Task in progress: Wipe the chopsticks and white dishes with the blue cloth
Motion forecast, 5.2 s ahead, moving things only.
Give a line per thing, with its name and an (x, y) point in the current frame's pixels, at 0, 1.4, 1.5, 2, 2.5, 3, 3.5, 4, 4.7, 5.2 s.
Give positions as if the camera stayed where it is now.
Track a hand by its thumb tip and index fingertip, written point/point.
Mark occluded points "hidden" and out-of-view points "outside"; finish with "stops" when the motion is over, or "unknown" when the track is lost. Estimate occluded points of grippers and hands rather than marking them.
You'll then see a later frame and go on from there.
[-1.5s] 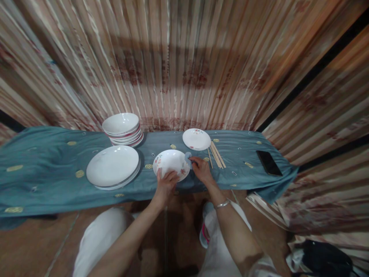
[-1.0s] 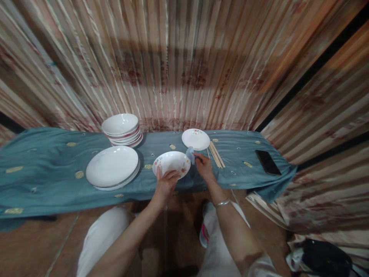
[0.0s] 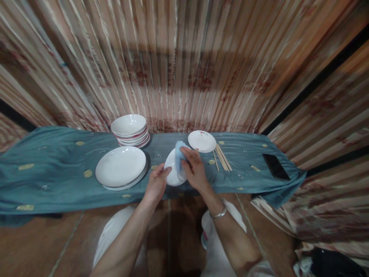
blue cloth: (179, 156) (183, 162) (183, 162) (179, 167) (172, 162) (174, 158) (181, 161) (176, 170) (158, 162) (164, 155)
left hand: (173, 168)/(172, 164) (158, 165)/(159, 164) (159, 165)/(159, 164) (164, 166)/(166, 162) (166, 168)/(167, 164) (167, 168)/(168, 164) (167, 168)/(168, 163) (162, 165)/(169, 160) (160, 166)/(165, 163) (159, 165)/(168, 161)
right hand: (183, 161)/(178, 150) (185, 164)/(184, 156) (184, 166)/(184, 157) (182, 178)/(177, 167) (173, 170)/(170, 162) (175, 164)/(174, 156) (183, 168)/(181, 161) (181, 182)/(174, 171) (160, 171)/(158, 169) (165, 156)/(165, 157)

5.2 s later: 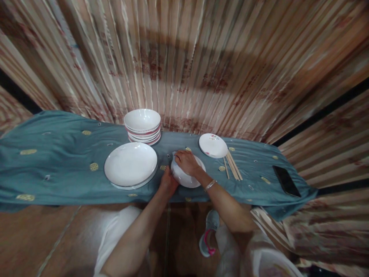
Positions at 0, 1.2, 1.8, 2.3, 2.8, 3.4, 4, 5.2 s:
blue cloth: (175, 155) (202, 168) (195, 175) (185, 173) (172, 164) (179, 155) (193, 160) (184, 162)
right hand: (176, 157)/(175, 158) (204, 173)/(204, 166) (194, 189)/(195, 175) (186, 187)/(182, 174) (174, 176)/(170, 167) (180, 160)/(177, 154) (194, 166)/(192, 158) (186, 168)/(182, 160)

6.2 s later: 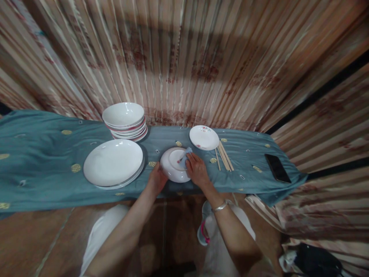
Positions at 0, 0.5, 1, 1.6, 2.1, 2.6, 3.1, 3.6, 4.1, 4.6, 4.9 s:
blue cloth: (186, 157) (189, 162) (177, 166) (160, 158) (159, 159) (176, 146) (187, 154) (193, 163) (185, 170) (167, 163) (164, 162)
right hand: (187, 161)/(186, 154) (187, 169)/(187, 162) (177, 173)/(174, 164) (162, 171)/(158, 163) (159, 158)/(161, 158) (172, 147)/(173, 149) (189, 152)/(187, 150) (193, 167)/(195, 160) (182, 182)/(186, 169) (169, 176)/(165, 166) (164, 168)/(164, 157)

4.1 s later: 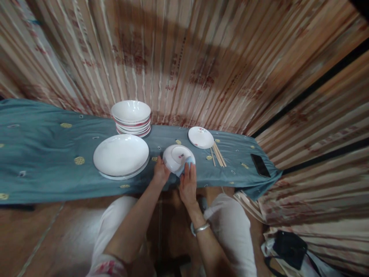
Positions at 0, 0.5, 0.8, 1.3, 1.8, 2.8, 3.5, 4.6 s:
blue cloth: (186, 164) (170, 157) (167, 157) (178, 152) (186, 159) (196, 166) hidden (174, 150)
left hand: (160, 155)/(168, 152) (160, 155)/(169, 153) (161, 155)/(169, 153) (162, 154)/(171, 152) (175, 158)/(172, 152) (178, 171)/(187, 168) (174, 175)/(161, 156) (169, 170)/(163, 158)
right hand: (183, 175)/(186, 163) (172, 170)/(168, 160) (167, 162)/(167, 152) (178, 155)/(179, 148) (186, 161)/(183, 155) (195, 157)/(191, 162) unknown

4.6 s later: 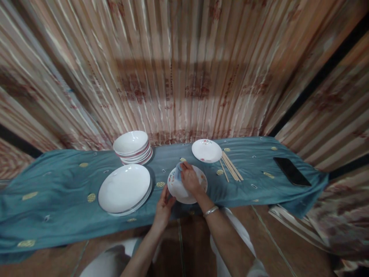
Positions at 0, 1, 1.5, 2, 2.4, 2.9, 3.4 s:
blue cloth: (179, 171) (184, 205) (199, 183) (193, 172) (178, 172) (170, 177) (185, 204)
right hand: (183, 171)/(179, 165) (187, 201)/(177, 204) (207, 189)/(199, 187) (198, 169)/(194, 169) (182, 172)/(178, 164) (174, 186)/(168, 173) (182, 200)/(182, 202)

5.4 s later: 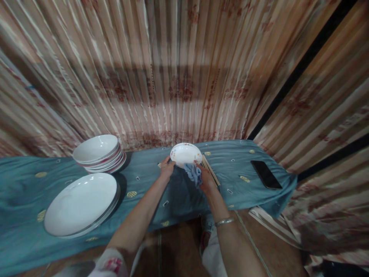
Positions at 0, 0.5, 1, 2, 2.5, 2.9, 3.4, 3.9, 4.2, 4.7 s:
blue cloth: hidden (188, 173) (180, 186) (118, 221) (116, 224) (118, 223) (153, 216) (184, 175) (169, 192) (167, 176)
plain white plate: (81, 204) (81, 204) (81, 204) (84, 204) (84, 205) (84, 203) (119, 195) (161, 193) stops
left hand: (176, 161)/(174, 155) (177, 160)/(172, 152) (170, 181)/(163, 169) (58, 214)/(48, 208) (60, 217)/(53, 209) (56, 220)/(47, 208) (99, 211)/(88, 198) (148, 202)/(139, 190) (145, 197)/(141, 188) (146, 198)/(144, 188)

